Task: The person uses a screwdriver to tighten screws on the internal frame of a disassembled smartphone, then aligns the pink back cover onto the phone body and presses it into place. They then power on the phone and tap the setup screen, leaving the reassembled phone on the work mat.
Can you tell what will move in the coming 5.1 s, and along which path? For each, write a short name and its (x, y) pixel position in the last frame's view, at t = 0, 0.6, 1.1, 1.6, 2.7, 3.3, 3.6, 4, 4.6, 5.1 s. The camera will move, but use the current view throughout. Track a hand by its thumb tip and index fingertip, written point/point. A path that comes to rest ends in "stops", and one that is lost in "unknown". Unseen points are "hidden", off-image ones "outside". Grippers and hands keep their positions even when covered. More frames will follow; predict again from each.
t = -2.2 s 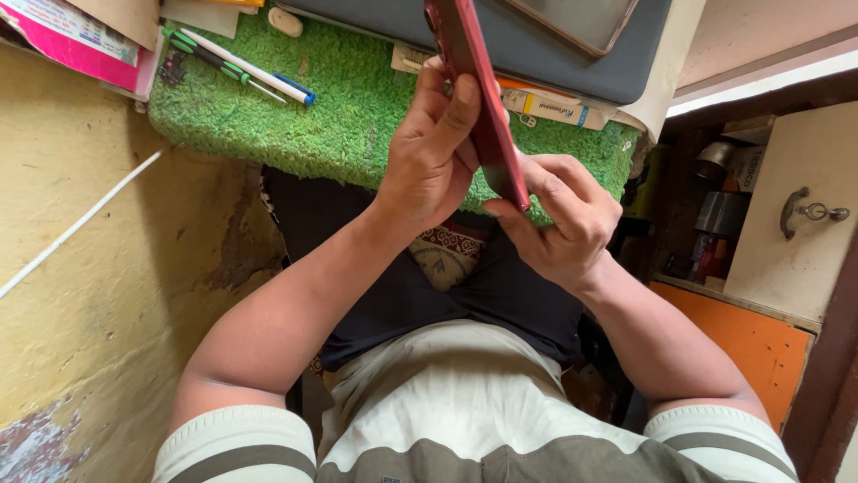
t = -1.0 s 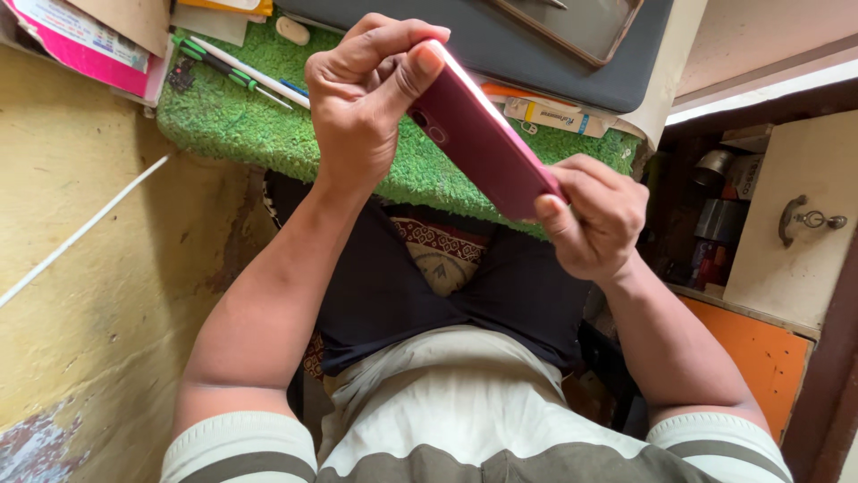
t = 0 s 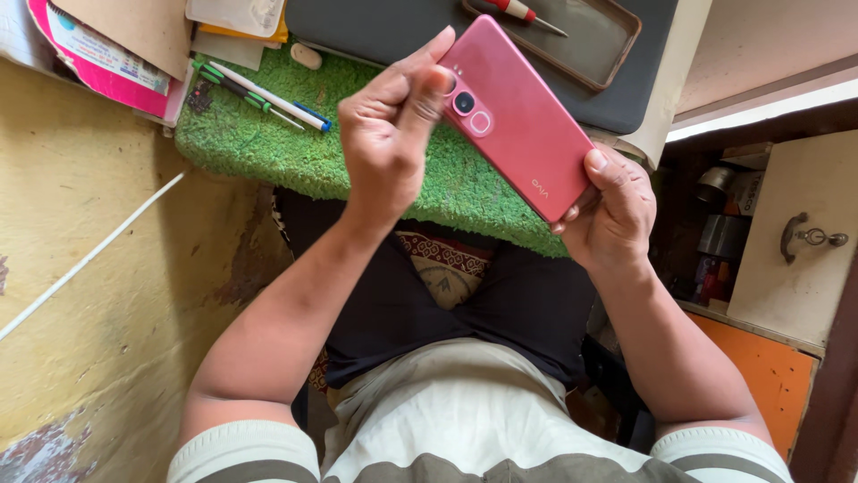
pink smartphone: (517, 118) (507, 118) (507, 142) (514, 155) (518, 151) (490, 144) (509, 159) (509, 163) (483, 136) (478, 136)
left hand: (459, 91)/(448, 35) (462, 112)/(449, 37) (521, 173)/(468, 33) (527, 200)/(485, 63) (531, 212)/(498, 86) (505, 161)/(451, 45) (511, 182)/(471, 60) (514, 186)/(475, 58) (487, 157)/(424, 46) (472, 161)/(409, 64)
right hand: (602, 155)/(566, 165) (588, 157)/(550, 159) (542, 189)/(541, 148) (538, 207)/(534, 186) (534, 200)/(544, 192) (542, 253)/(533, 168) (527, 302)/(525, 162) (522, 273)/(522, 176) (520, 229)/(534, 195) (542, 211)/(564, 215)

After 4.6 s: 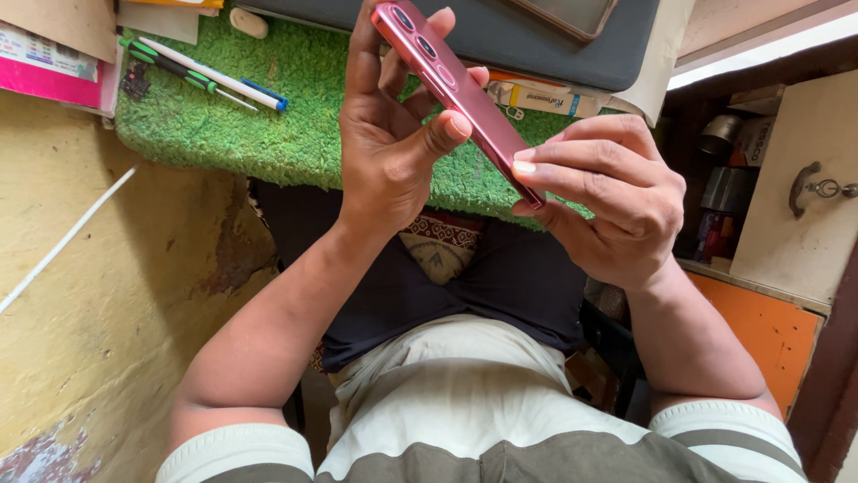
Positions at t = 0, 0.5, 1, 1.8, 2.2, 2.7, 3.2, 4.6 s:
pink smartphone: (461, 102) (455, 102) (491, 146) (497, 146) (527, 150) (522, 158) (524, 165) (361, 80)
left hand: (465, 126)/outside (450, 133)/(373, 22) (454, 125)/(458, 65) (442, 106)/(486, 89) (472, 137)/(475, 84) (549, 174)/(532, 100) (493, 154)/(528, 135) (398, 80)/(361, 58)
right hand: (508, 203)/(520, 167) (531, 182)/(554, 186) (527, 253)/(534, 190) (525, 220)/(554, 194) (551, 179)/(588, 168) (532, 199)/(569, 183) (533, 204)/(571, 190) (474, 96)/(481, 78)

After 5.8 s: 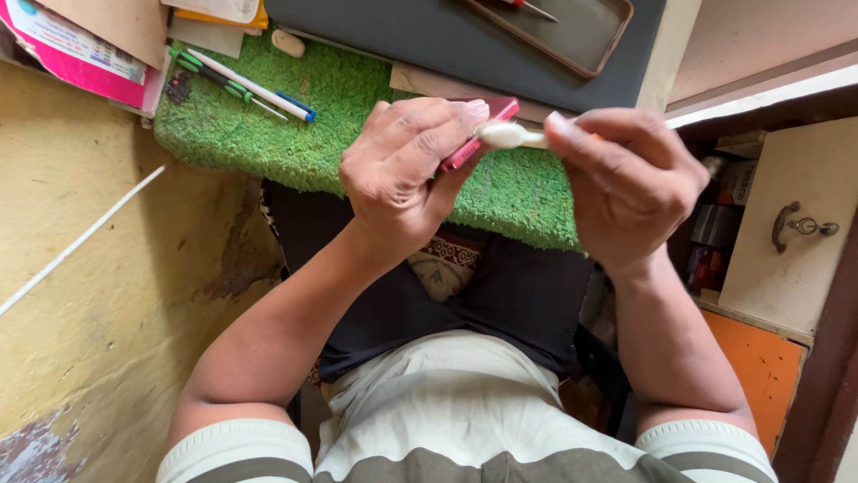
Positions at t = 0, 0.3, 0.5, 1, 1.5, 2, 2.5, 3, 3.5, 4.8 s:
pink smartphone: (472, 130) (469, 128) (467, 127) (469, 128) (462, 140) (440, 138) (426, 107) (565, 134) (558, 150) (447, 131)
orange and white toothbrush: (570, 140) (558, 144) (539, 172) (535, 186) (570, 141) (597, 109) (547, 143) stops
left hand: (482, 145)/(479, 110) (474, 148)/(474, 109) (476, 148)/(472, 112) (476, 157)/(477, 120) (481, 157)/(477, 125) (469, 145)/(443, 116) (341, 60)/(347, 56) (484, 160)/(494, 115) (507, 183)/(524, 101) (451, 182)/(430, 109)
right hand: (538, 143)/(542, 127) (536, 156)/(534, 140) (533, 159)/(531, 144) (531, 163)/(531, 148) (537, 163)/(539, 149) (574, 127)/(577, 104) (503, 190)/(542, 99) (612, 162)/(649, 45) (597, 176)/(626, 46) (618, 153)/(622, 112)

